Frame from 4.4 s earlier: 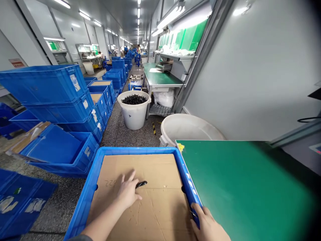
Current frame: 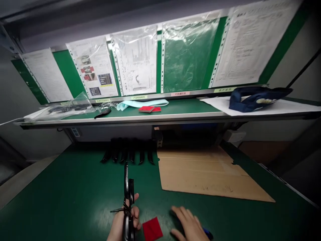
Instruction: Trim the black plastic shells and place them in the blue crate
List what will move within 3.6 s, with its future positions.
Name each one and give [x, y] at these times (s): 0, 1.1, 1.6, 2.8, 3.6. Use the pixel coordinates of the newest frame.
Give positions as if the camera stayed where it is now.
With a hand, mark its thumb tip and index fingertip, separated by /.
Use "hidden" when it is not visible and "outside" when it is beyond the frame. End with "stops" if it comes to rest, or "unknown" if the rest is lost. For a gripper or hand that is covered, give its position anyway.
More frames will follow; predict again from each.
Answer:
red sanding pad: [152, 229] [142, 223] [143, 220] [153, 207] hidden
bunch of black plastic shells: [128, 208] outside [123, 239] [128, 239] [151, 219]
black plastic sprue: [124, 210] [126, 229] [127, 219] [126, 229] [148, 236]
left hand: [135, 199]/[139, 194] [135, 221]/outside [136, 215]/outside [140, 219]/outside [151, 213]/[142, 230]
right hand: [173, 228]/[169, 210] [149, 234]/[139, 215] [151, 223]/[140, 209] [164, 213]/[153, 208] [150, 223]/[149, 221]

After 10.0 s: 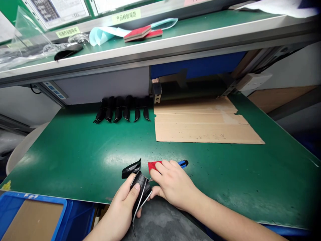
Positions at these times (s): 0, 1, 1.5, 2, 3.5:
blue craft knife: [175, 167] [181, 188] [235, 234] outside outside
bunch of black plastic shells: [140, 191] [143, 198] hidden hidden outside
left hand: [140, 182]/[142, 177] [147, 190]/[149, 185] unknown
right hand: [147, 195]/[157, 178] [167, 185]/[172, 189] [194, 239]/[190, 233] outside outside

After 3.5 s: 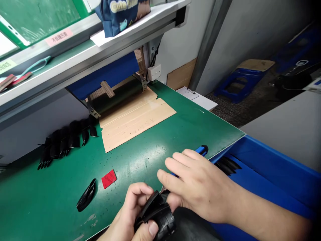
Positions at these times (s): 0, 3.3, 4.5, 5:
blue craft knife: [191, 161] [213, 191] [79, 187] [69, 195]
bunch of black plastic shells: [155, 216] [201, 199] hidden hidden
black plastic shell: [86, 195] [91, 185] [83, 215] [82, 213]
left hand: [158, 220]/[154, 193] [90, 200]/[91, 183] outside/[38, 216] [28, 232]/[36, 212]
right hand: [162, 198]/[165, 180] [208, 187]/[197, 181] [45, 230]/[75, 213] [53, 213]/[70, 201]

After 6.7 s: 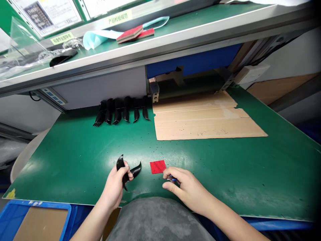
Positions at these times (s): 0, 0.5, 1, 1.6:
blue craft knife: [173, 179] [165, 178] [180, 179] [179, 182]
black plastic shell: [122, 171] [133, 170] [125, 195] [126, 195]
black plastic shell: [135, 170] [139, 165] [139, 187] [142, 190]
left hand: [129, 166]/[131, 166] [140, 173]/[141, 166] [135, 193]/[134, 174] [138, 199]/[135, 178]
right hand: [164, 182]/[168, 183] [158, 185]/[158, 178] [157, 203]/[156, 183] [159, 200]/[167, 201]

